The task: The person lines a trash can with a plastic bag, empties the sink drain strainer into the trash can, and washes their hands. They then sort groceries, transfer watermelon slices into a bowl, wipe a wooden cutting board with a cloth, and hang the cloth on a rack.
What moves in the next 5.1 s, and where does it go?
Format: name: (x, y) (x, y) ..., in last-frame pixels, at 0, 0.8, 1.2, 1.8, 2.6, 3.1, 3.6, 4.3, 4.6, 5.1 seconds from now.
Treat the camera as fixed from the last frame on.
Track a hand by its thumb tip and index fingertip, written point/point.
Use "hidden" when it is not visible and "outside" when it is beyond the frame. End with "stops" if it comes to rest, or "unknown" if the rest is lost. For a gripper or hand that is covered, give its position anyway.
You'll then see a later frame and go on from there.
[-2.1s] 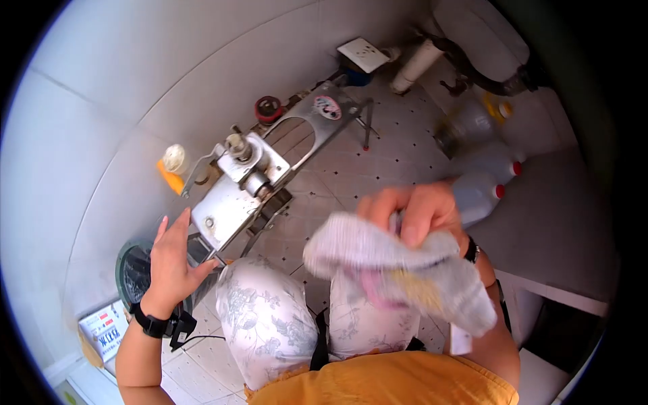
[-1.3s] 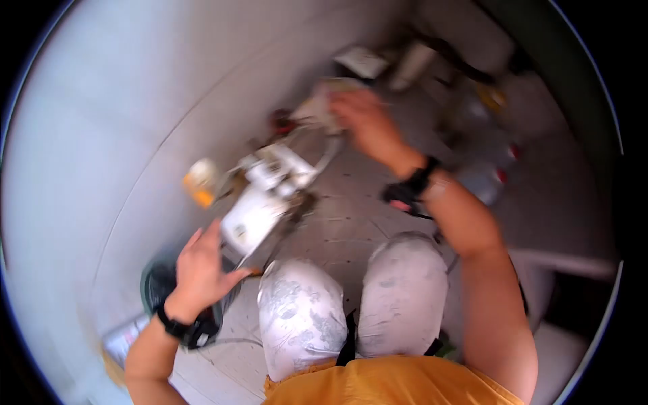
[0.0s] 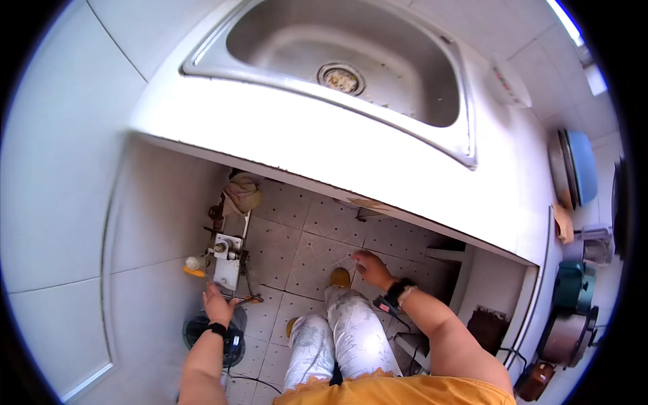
metal sink drain strainer: (341, 79) (341, 79) (341, 79) (341, 79) (330, 86) (328, 80) (329, 88) (331, 91) (331, 84) (329, 90)
left hand: (238, 299)/(213, 279) (213, 391)/(204, 372) (233, 352)/(222, 329) (181, 310)/(182, 305) (187, 342)/(186, 339) (199, 345)/(194, 339) (204, 348)/(196, 341) (209, 358)/(197, 342) stops
right hand: (364, 270)/(360, 262) (454, 373)/(452, 367) (519, 308)/(514, 300) (425, 79)/(423, 87) (338, 104)/(340, 84) (339, 96)/(339, 74) (338, 107)/(334, 81) (334, 106)/(329, 87) (341, 91)/(341, 79) (337, 108)/(336, 89)

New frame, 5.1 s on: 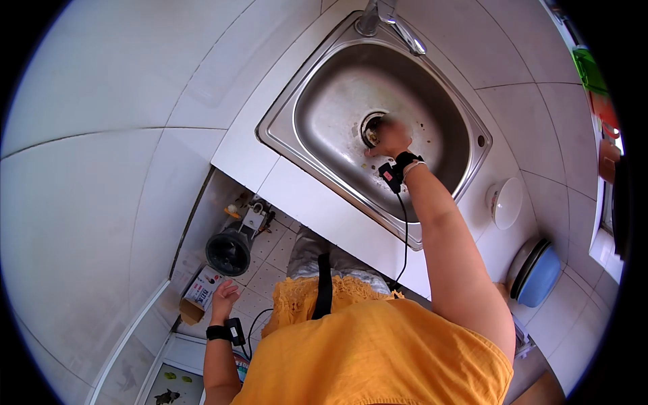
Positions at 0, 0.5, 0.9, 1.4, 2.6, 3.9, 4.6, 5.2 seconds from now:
metal sink drain strainer: (374, 135) (369, 151) (373, 157) (383, 158) (233, 258) (235, 253) (237, 252) (204, 289)
left hand: (238, 292)/(231, 278) (236, 289)/(230, 276) (236, 286)/(231, 276) (241, 299)/(235, 290) (245, 276)/(249, 273) (246, 267)/(250, 264) (243, 270)/(248, 265) (242, 321)/(242, 316)
right hand: (372, 155)/(381, 130) (377, 140)/(379, 131) (384, 145)/(383, 142) (398, 151)/(400, 153) (228, 250)/(231, 244) (240, 246)/(240, 241) (238, 245)/(240, 240) (214, 279)/(217, 283)

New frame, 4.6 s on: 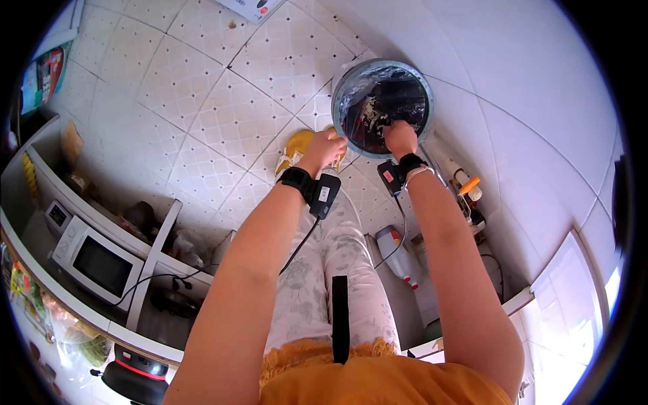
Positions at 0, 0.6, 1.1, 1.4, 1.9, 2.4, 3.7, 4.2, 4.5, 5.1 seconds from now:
metal sink drain strainer: (380, 126) (447, 178) (471, 344) (462, 335) (462, 307) stops
left hand: (344, 136)/(339, 134) (236, 200)/(232, 172) (235, 199)/(238, 182) (526, 309)/(526, 276) (515, 361)/(518, 348) (509, 353)/(504, 350) (487, 339)/(484, 333) (488, 329)/(483, 324) (496, 340)/(494, 335) (496, 333)/(499, 331)
right hand: (386, 126)/(392, 129) (467, 222)/(460, 231) (468, 373)/(464, 374) (462, 350)/(459, 352) (471, 321)/(468, 322) (490, 332)/(491, 331) (490, 328)/(489, 325) (488, 323)/(487, 321) (489, 329)/(489, 327) (484, 348)/(484, 349)

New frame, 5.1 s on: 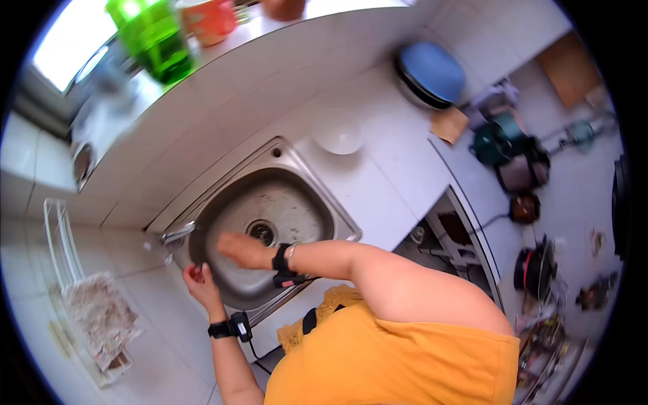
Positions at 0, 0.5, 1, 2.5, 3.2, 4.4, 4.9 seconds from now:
brown clay electric pot: (524, 208) (524, 208) (524, 208) (524, 208) (519, 193) (487, 207) (487, 207)
left hand: (205, 277)/(195, 275) (244, 276)/(234, 269) (251, 295)/(231, 267) (462, 225)/(460, 217) (514, 202)/(511, 198) (476, 243)/(475, 234) (455, 303)/(453, 298)
right hand: (221, 268)/(220, 265) (249, 274)/(239, 267) (262, 280)/(256, 270) (487, 234)/(486, 231) (497, 238)/(496, 234) (499, 265)/(497, 262) (464, 297)/(461, 296)

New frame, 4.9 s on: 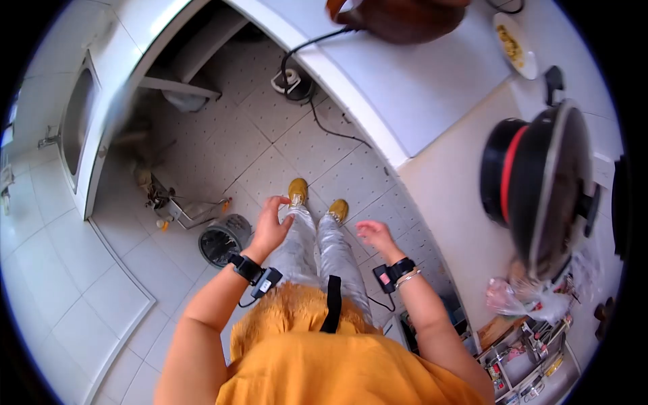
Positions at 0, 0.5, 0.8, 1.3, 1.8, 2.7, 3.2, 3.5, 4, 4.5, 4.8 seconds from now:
black power plug with cord: hidden (419, 131) (422, 132) (425, 128) (347, 163) hidden hidden hidden hidden hidden (381, 136)
left hand: (294, 217)/(289, 204) (300, 212)/(298, 205) (301, 212)/(300, 205) (307, 215)/(308, 209) (350, 172)/(350, 166) (327, 179)/(326, 177) (305, 186)/(306, 186) (300, 184)/(301, 183) (298, 187)/(300, 186) (291, 188)/(293, 186) (296, 187)/(298, 184)
right hand: (370, 220)/(365, 216) (397, 147)/(396, 145) (410, 134)/(419, 134) (424, 137)/(425, 138) (361, 179)/(362, 177) (385, 139)/(379, 135) (391, 140)/(385, 134) (389, 139)/(382, 134) (399, 133)/(396, 128) (401, 135)/(396, 129) (388, 131)/(386, 125)

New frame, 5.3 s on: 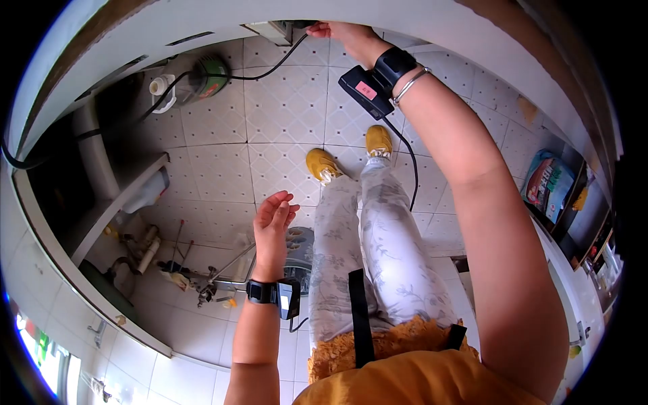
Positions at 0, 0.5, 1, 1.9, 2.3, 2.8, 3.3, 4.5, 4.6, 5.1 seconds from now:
left hand: (285, 201)/(286, 192) (279, 202)/(282, 193) (260, 216)/(261, 204) unknown
right hand: (310, 16)/(303, 12) (331, 5)/outside (356, 51)/(351, 46) (598, 235)/(594, 221) (595, 274)/(594, 259) unknown

